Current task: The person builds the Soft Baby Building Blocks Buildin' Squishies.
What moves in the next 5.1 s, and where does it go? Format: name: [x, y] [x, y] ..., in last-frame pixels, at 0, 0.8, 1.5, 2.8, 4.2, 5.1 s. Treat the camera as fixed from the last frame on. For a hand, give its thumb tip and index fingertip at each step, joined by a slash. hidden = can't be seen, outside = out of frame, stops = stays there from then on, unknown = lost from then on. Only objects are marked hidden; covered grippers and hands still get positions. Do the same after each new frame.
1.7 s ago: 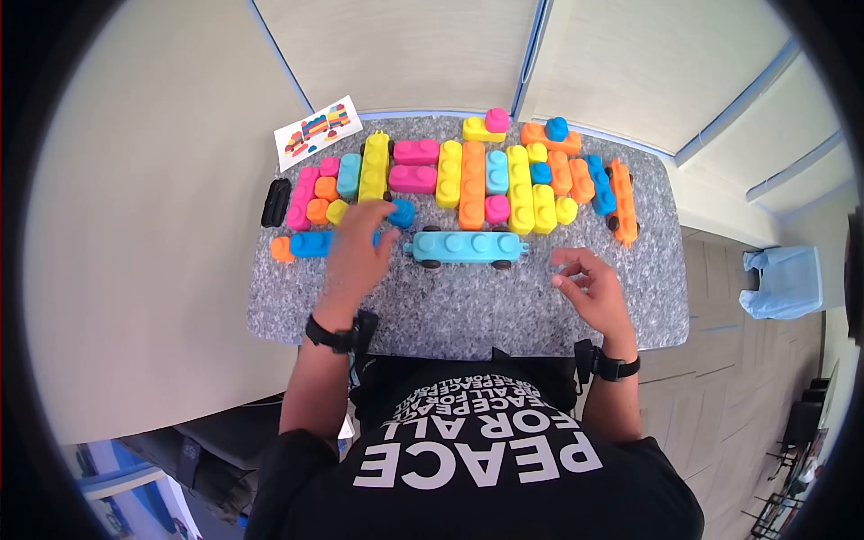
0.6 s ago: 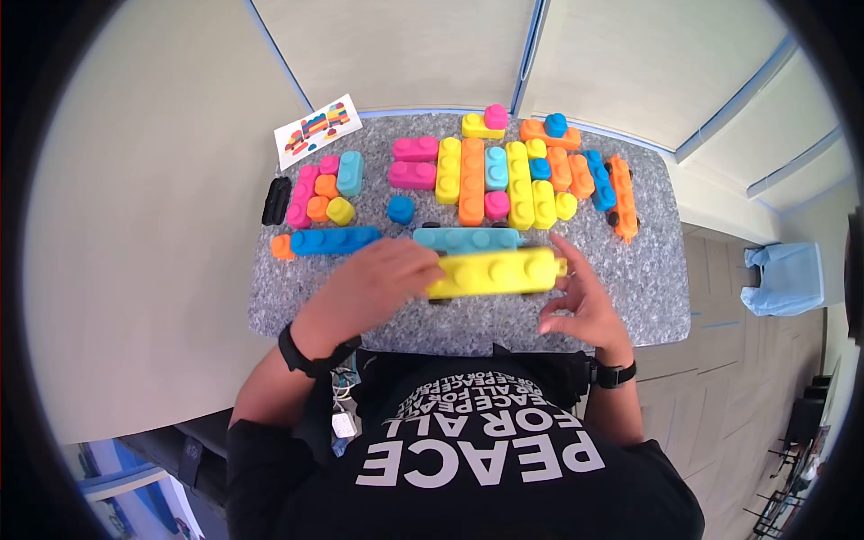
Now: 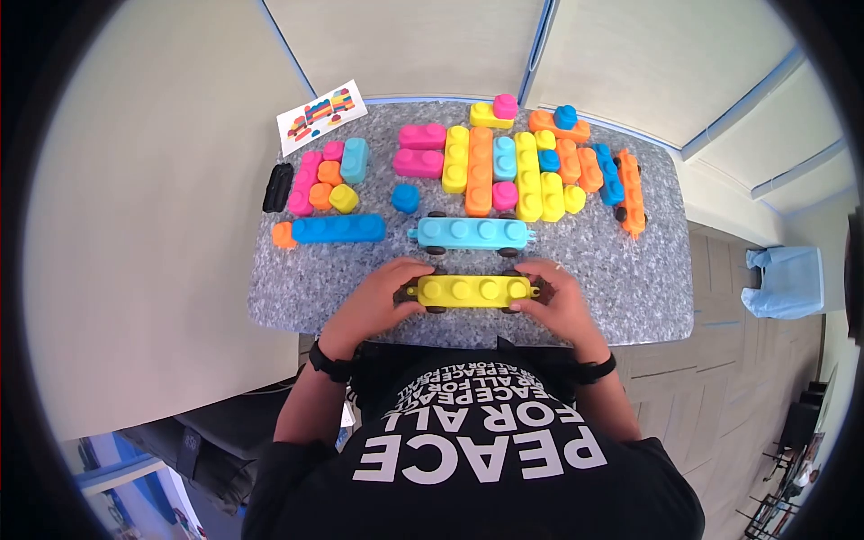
small pink one-stud block: [332, 150] [332, 150] [332, 150] [415, 286] stops
pink three-stud block: [304, 182] [304, 182] [304, 182] [304, 182] [306, 181] [442, 209]
left hand: [419, 307]/[431, 273] [398, 296]/[397, 284] [311, 165]/[312, 149] [416, 303]/[422, 275] [295, 204]/[287, 191] [373, 236]/[386, 214]
right hand: [516, 306]/[517, 272] [521, 301]/[520, 285] [538, 288]/[534, 273] [508, 316]/[509, 276] [515, 313]/[515, 276] [535, 305]/[552, 241]

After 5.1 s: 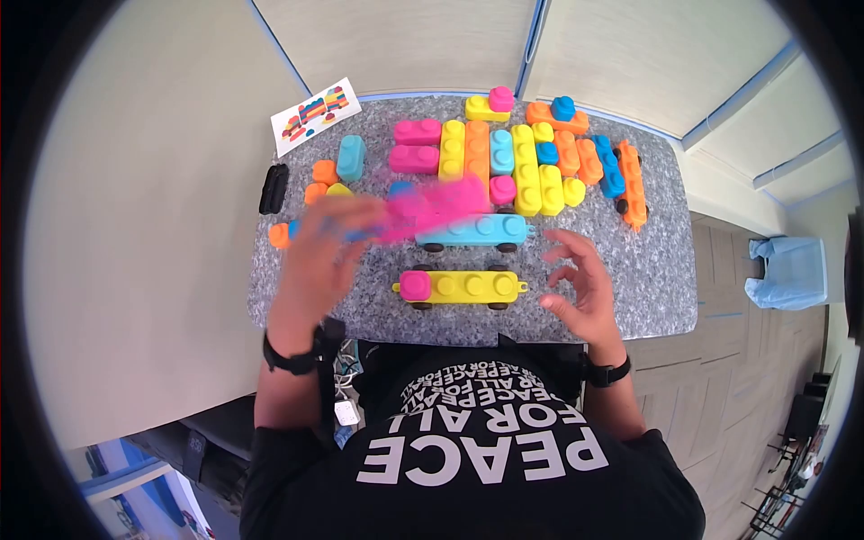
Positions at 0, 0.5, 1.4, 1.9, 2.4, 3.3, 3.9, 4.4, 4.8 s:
yellow wheeled train base: [460, 286] [446, 288] [466, 299] [470, 300] [476, 300] [480, 299] [480, 301] [477, 300] [470, 300]
small pink one-stud block: [416, 285] [415, 286] [428, 288] [431, 286] stops
pink three-stud block: [435, 208] [501, 290] [485, 283] [487, 283] [490, 285] [479, 285] [469, 284] stops
light blue two-stud block: [501, 151] [501, 151] [501, 151] [501, 151] [501, 151] [519, 272] [514, 281] stops
left hand: [367, 237]/[379, 214] [437, 320]/[439, 259] [444, 310]/[448, 269] [460, 313]/[461, 268] [463, 311]/[465, 268] [467, 308]/[469, 268] [466, 309]/[469, 269] [467, 308]/[469, 269] [436, 259]/[436, 224]
right hand: [534, 302]/[551, 236] [501, 317]/[504, 279] [485, 303]/[488, 274] [486, 304]/[491, 275] [510, 190]/[516, 172] [552, 287]/[527, 276] [516, 303]/[520, 295] [492, 302]/[498, 272] [489, 299]/[495, 269]

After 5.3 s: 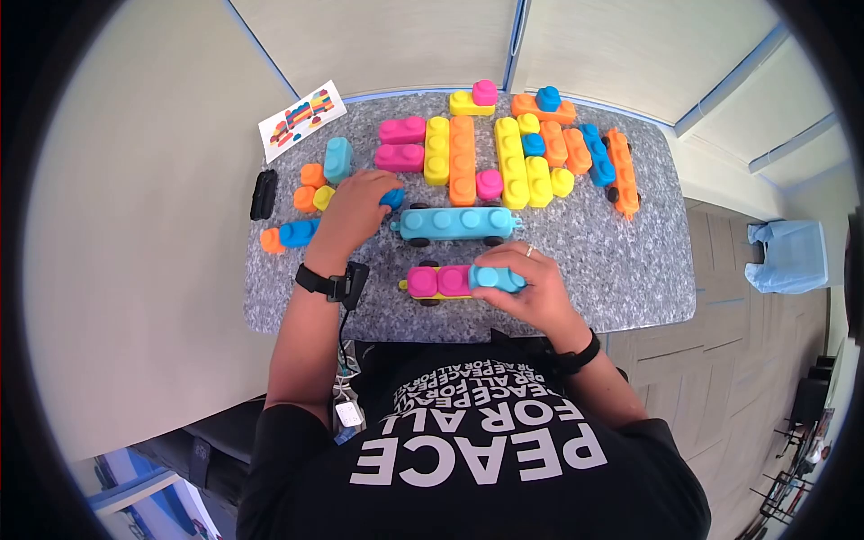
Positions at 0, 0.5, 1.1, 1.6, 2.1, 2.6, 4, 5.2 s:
yellow wheeled train base: [459, 297] [459, 297] [459, 296] [459, 294] [456, 293] hidden [439, 298] hidden
light blue two-stud block: [497, 278] [497, 278] [497, 277] [494, 277] [493, 277] [488, 277] [475, 279] [478, 275]
small yellow one-stud block: [324, 197] [324, 197] [328, 200] [430, 255] [448, 276] [444, 278] [419, 282] [419, 282]
small orange one-stud block: [305, 198] [305, 198] [305, 198] [305, 198] [305, 198] [305, 198] [313, 190] [445, 277]
left hand: [386, 210]/[399, 185] [384, 205]/[396, 182] [316, 204]/[326, 182] [415, 272]/[426, 240] [448, 298]/[458, 267] [467, 303]/[465, 262] [316, 204]/[319, 163] [444, 298]/[456, 258]

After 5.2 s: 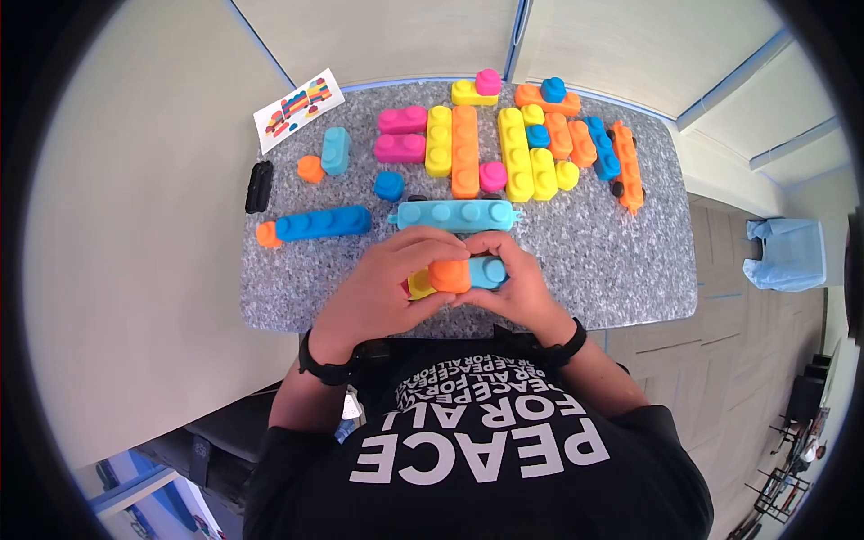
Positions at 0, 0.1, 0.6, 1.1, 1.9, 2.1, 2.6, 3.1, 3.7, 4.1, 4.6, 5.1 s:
small pink one-stud block: [405, 286] [405, 286] [405, 286] [405, 286] [405, 286] [405, 286] hidden hidden hidden hidden [318, 282] hidden
light blue two-stud block: [483, 271] [486, 272] [484, 273] [482, 273] [485, 272] [485, 272] [482, 272] [465, 278] [444, 286] [430, 290] [426, 282] [422, 274]
small orange one-stud block: [450, 274] [454, 276] [456, 275] [453, 273] [453, 273] [453, 273] [455, 274] [458, 275] [455, 273] [409, 274] hidden hidden
small orange one-stud block: [311, 169] [311, 169] [311, 169] [311, 169] [321, 164] [416, 235] [514, 265] [494, 269] [491, 272] [447, 273] [411, 275] [401, 272]
light blue wheeled train base: [456, 216] [456, 216] [456, 216] [456, 216] [456, 216] [456, 216] [456, 216] [456, 216] [456, 216] [456, 216] [467, 230] [507, 273]
left hand: [448, 296]/[462, 255] [452, 300]/[465, 257] [456, 297]/[462, 255] [408, 259]/[404, 199] [320, 185]/[323, 142] [412, 262]/[391, 160] [469, 302]/[464, 252] [471, 296]/[462, 257] [471, 296]/[457, 257] [428, 305]/[416, 255] [419, 306]/[409, 254] [410, 295]/[401, 255]
right hand: [452, 305]/[466, 250] [452, 306]/[466, 248] [453, 299]/[461, 243] [452, 302]/[460, 247] [451, 312]/[461, 244] [458, 323]/[470, 226] [506, 285]/[508, 247] [487, 291]/[481, 258] [480, 289]/[472, 240] [470, 276]/[464, 230] [469, 253]/[466, 216] [505, 293]/[508, 260]

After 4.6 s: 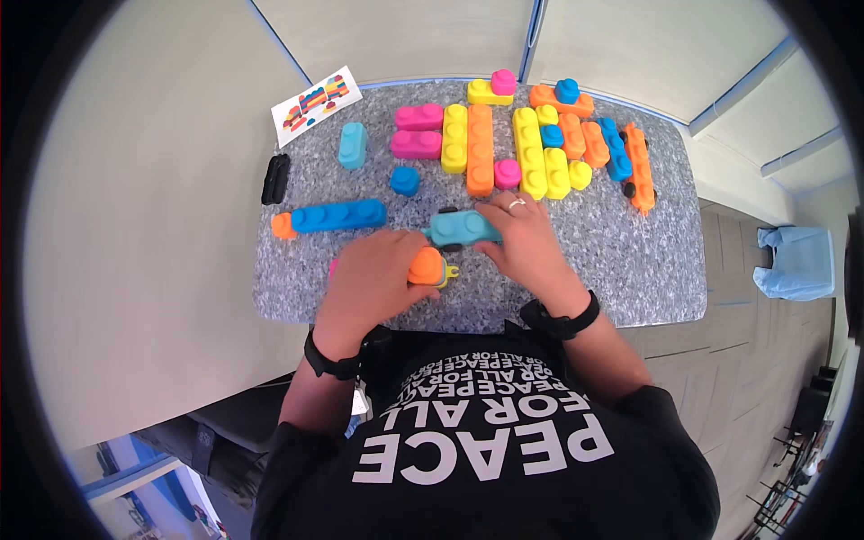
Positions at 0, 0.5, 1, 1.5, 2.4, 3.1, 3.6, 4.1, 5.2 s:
yellow wheeled train base: [443, 277] [440, 273] [430, 278] [418, 266] [413, 253] [414, 251] [415, 250] [413, 249] [365, 273]
small pink one-stud block: [333, 267] hidden hidden hidden [308, 271] [310, 270] [311, 270] [309, 272] [316, 267]
light blue two-stud block: [440, 275] [436, 266] [426, 272] [416, 258] [405, 249] [407, 245] [408, 244] hidden hidden
small orange one-stud block: [425, 266] [415, 262] [407, 269] [395, 253] [396, 246] [398, 244] [400, 243] [397, 242] [389, 241]
light blue wheeled train base: [481, 225] [519, 269] [499, 270] [488, 259] [478, 249] [479, 248] [482, 249] [482, 249] [490, 262]
long orange four-stud block: [481, 150] [481, 150] [481, 150] [481, 150] [481, 150] [481, 150] [481, 150] [480, 154] [492, 242]
left hand: [432, 298]/[423, 245] [423, 286]/[415, 246] [410, 291]/[407, 254] [404, 280]/[394, 241] [407, 270]/[396, 238] [412, 267]/[399, 238] [413, 265]/[399, 236] [420, 266]/[401, 226] [445, 249]/[449, 240]
right hand: [482, 248]/[480, 211] [516, 288]/[521, 256] [497, 289]/[500, 256] [482, 281]/[482, 244] [483, 273]/[474, 235] [485, 274]/[475, 235] [478, 229]/[486, 194] [479, 185]/[488, 173] [522, 273]/[523, 230]

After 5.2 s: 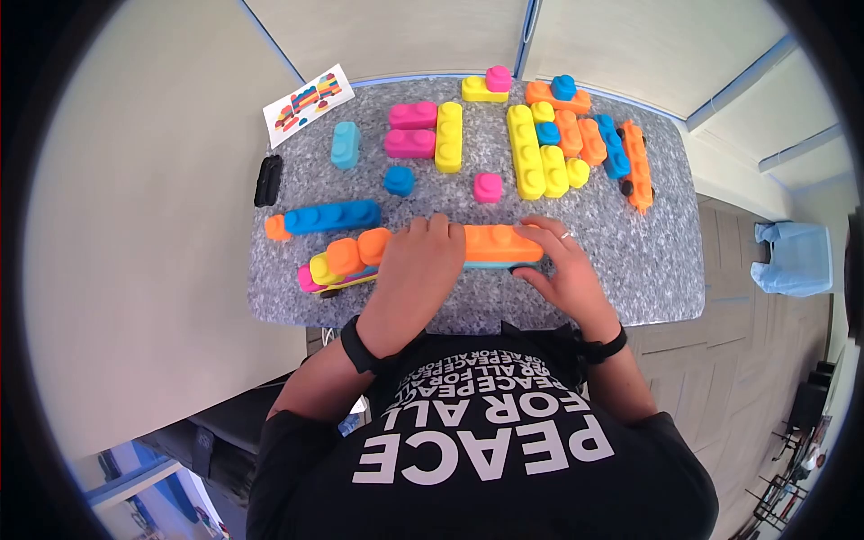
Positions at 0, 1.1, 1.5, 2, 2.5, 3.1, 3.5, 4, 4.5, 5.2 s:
small dark blue one-stud block: [548, 134] [548, 134] [548, 134] [550, 121] [449, 237] [447, 245] stops
yellow three-stud block: [448, 138] [448, 138] [448, 138] [448, 138] [448, 138] [448, 138] [448, 138] [448, 138] [452, 141] [522, 223]
left hand: [440, 251]/[443, 242] [476, 270]/[470, 223] [468, 266]/[455, 220] [468, 266]/[440, 209] [470, 267]/[430, 202] [463, 265]/[439, 213] [465, 266]/[448, 214] [433, 268]/[437, 229] [432, 266]/[434, 235] [438, 269]/[441, 226]
right hand: [518, 274]/[519, 231] [514, 254]/[526, 243] [562, 168]/[564, 145] [553, 128]/[547, 111] [459, 247]/[455, 225] [452, 264]/[446, 236] [507, 218]/[513, 187] [514, 183]/[506, 148] [453, 168]/[450, 145] [575, 237]/[561, 213]

